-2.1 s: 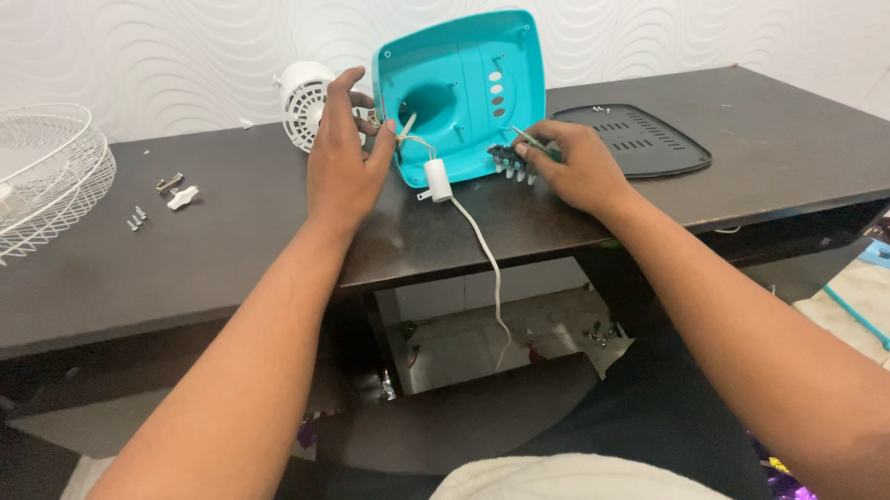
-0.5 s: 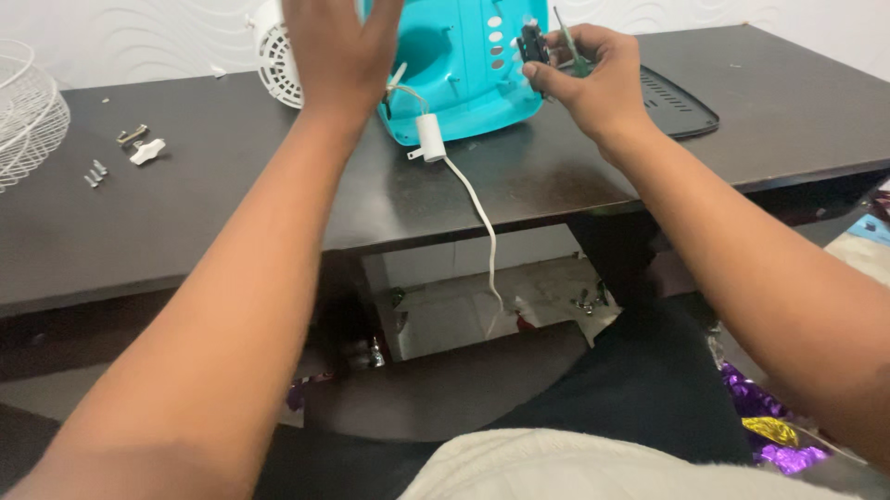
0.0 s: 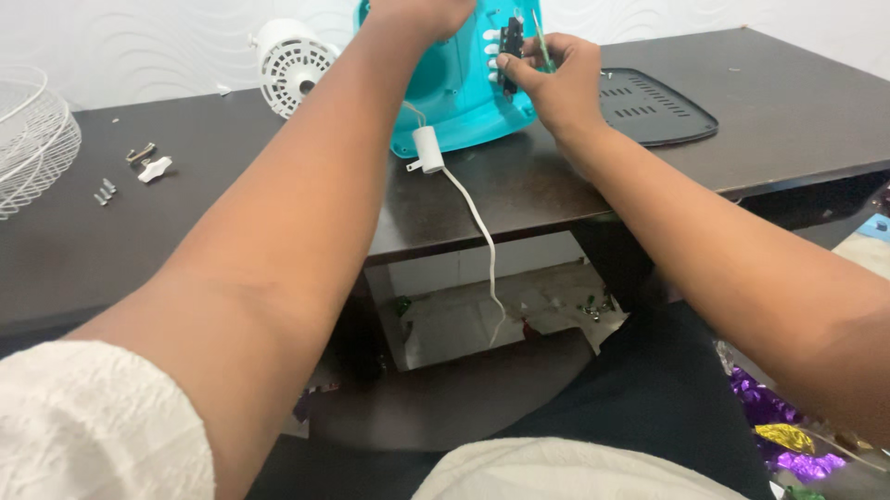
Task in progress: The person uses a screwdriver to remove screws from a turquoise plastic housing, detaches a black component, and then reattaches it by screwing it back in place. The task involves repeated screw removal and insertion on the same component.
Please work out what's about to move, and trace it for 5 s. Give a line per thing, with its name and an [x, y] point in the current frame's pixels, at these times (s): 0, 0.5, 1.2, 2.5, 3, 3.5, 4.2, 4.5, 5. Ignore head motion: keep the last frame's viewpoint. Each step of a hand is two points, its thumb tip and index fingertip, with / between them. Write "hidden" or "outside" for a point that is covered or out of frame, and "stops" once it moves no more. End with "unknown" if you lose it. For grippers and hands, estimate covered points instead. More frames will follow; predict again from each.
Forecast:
green-handled screwdriver: [544, 49] [533, 48] [527, 42] [539, 41] [536, 43] [533, 46] [539, 40] [539, 41] [552, 55]

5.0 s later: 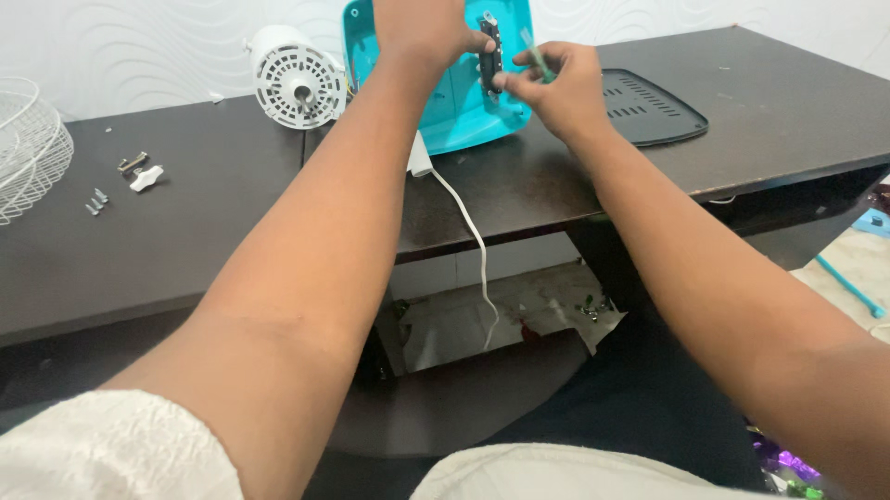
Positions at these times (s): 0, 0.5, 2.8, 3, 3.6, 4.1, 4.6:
green-handled screwdriver: [538, 61] [519, 72] [615, 108] stops
right hand: [498, 78]/[516, 62] [483, 103]/[504, 74] [562, 14]/[573, 10] [516, 18]/[524, 14] [504, 15]/[522, 26] [500, 16]/[517, 27] [499, 14]/[515, 19]

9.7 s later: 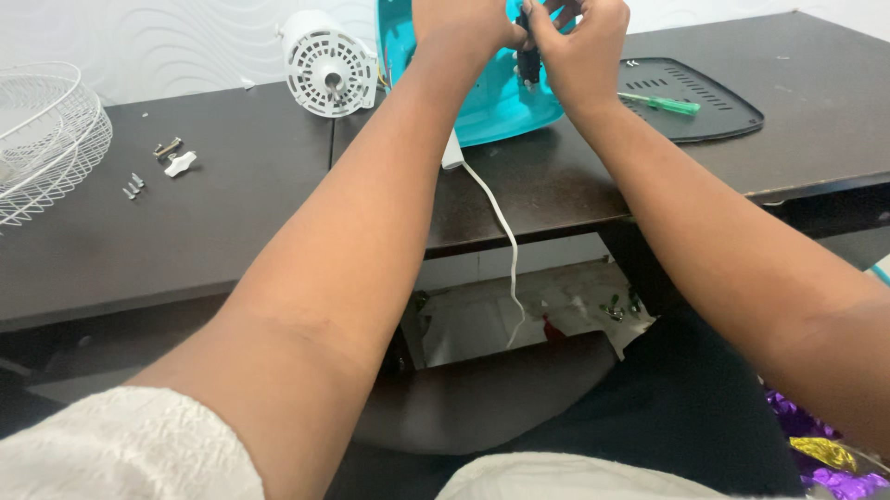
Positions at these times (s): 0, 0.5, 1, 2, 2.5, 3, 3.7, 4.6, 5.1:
green-handled screwdriver: [663, 103] [663, 103] [661, 102] outside outside outside outside stops
left hand: [523, 41]/[492, 10] [527, 48]/[493, 11] [528, 53]/[490, 3] [524, 51]/outside [525, 51]/outside [526, 50]/outside [527, 52]/outside [525, 51]/outside [526, 51]/outside
right hand: [529, 6]/[537, 9] outside [664, 106]/[675, 100] [579, 6]/[580, 3] [577, 5]/outside [579, 1]/[584, 5] [579, 4]/[585, 5] [577, 10]/[577, 2] [578, 6]/outside

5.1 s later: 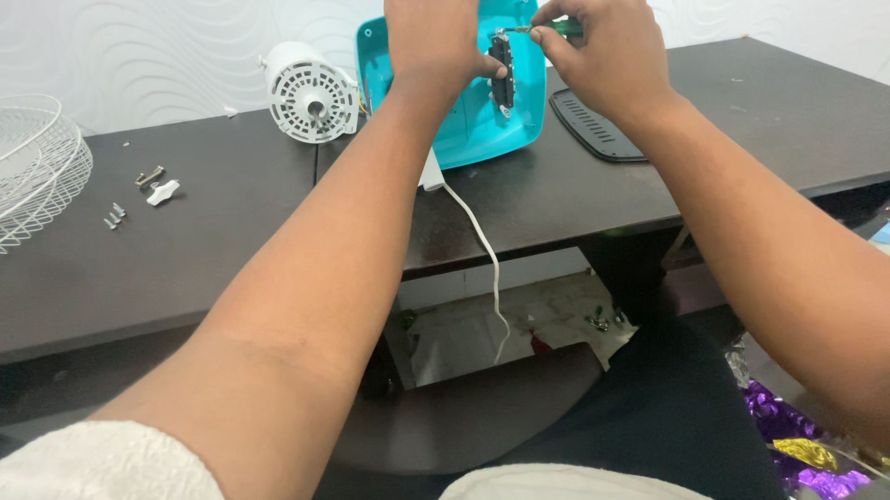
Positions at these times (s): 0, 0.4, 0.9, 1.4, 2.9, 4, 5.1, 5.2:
green-handled screwdriver: [553, 28] [553, 27] [544, 19] [552, 29] [553, 29] [546, 24] [577, 26] [579, 26]
right hand: [544, 34]/[544, 26] [545, 34]/[546, 27] [534, 18]/[543, 14] [536, 34]/[554, 29] [541, 44]/[555, 27] [522, 34]/[539, 27] [549, 11]/[561, 23] [557, 15]/[551, 21]

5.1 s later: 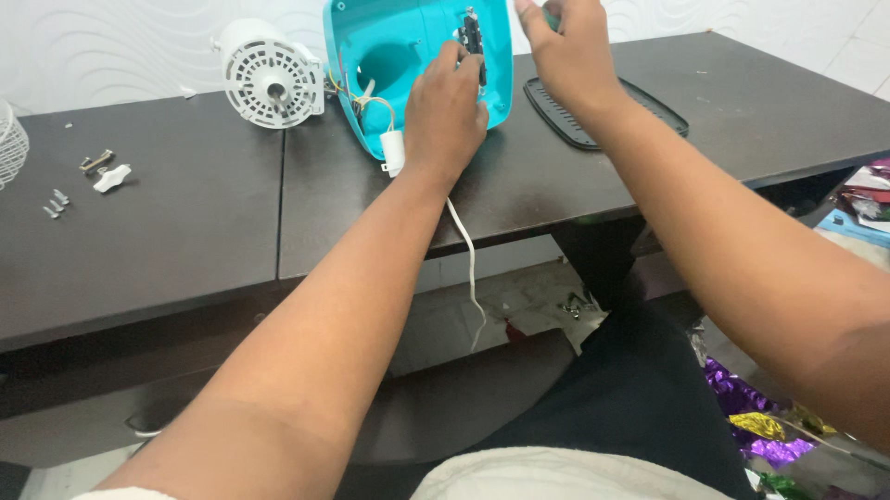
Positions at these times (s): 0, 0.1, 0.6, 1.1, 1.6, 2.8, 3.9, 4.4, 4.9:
green-handled screwdriver: [551, 18] [552, 18] [515, 57] [511, 59] [507, 63] [516, 56] hidden hidden [512, 15]
left hand: [474, 105]/[478, 67] [472, 103]/[477, 66] [486, 90]/[468, 27] [473, 108]/[459, 33] [478, 84]/[457, 23] [478, 102]/[458, 14] [473, 102]/[454, 23] [471, 103]/[453, 26] [470, 107]/[450, 17]
right hand: [523, 1]/[535, 14] [531, 6]/[525, 12] [485, 61]/[488, 40] [479, 64]/[483, 42] [471, 81]/[483, 43] [489, 70]/[484, 41] unknown

